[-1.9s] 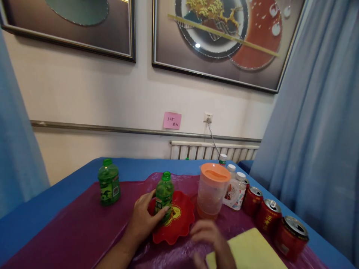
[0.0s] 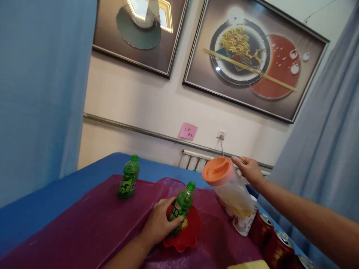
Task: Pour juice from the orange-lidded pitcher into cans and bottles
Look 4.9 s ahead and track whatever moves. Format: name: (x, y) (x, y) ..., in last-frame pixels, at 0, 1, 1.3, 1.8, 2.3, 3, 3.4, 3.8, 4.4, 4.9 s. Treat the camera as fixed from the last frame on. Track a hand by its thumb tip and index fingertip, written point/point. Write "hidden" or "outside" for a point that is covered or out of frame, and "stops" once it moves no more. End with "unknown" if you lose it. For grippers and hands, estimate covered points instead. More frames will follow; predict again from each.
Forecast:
orange-lidded clear pitcher: (228, 187) (224, 182) (224, 182) stops
right hand: (231, 158)/(242, 168) (220, 155)/(236, 161) (219, 155)/(236, 161) (217, 155)/(234, 160) stops

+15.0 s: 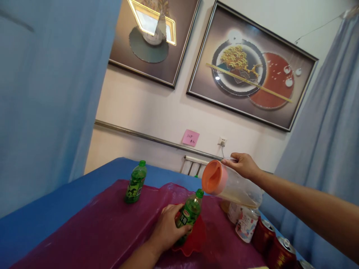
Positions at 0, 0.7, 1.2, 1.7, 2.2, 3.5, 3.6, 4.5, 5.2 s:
right hand: (221, 161)/(236, 166) (222, 161)/(238, 166) (222, 161)/(238, 166) (222, 161)/(238, 166) (222, 162)/(237, 167) (222, 162)/(237, 167) (222, 162)/(237, 168) (222, 163)/(237, 168) (224, 167)/(239, 172)

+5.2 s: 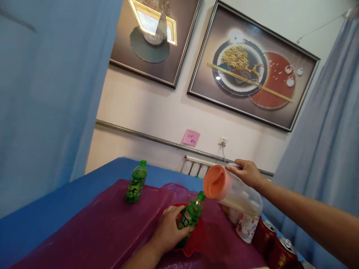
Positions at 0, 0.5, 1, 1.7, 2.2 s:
orange-lidded clear pitcher: (232, 191) (224, 200) stops
green plastic bottle: (190, 217) (188, 211) (188, 209) (194, 211) (201, 218)
left hand: (189, 231)/(188, 209) (188, 222)/(184, 203) (190, 218)/(185, 201) (193, 220)/(190, 201) (197, 229)/(195, 206)
right hand: (225, 167)/(240, 173) (241, 181)/(243, 195) unknown

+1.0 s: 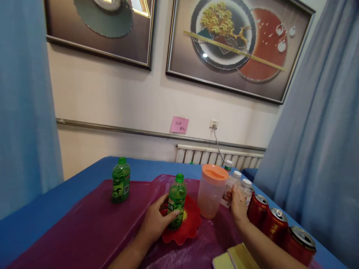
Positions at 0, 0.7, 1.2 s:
green plastic bottle: (176, 202) (181, 203) (189, 210)
left hand: (178, 211)/(173, 194) (181, 213)/(177, 194) (184, 223)/(183, 198)

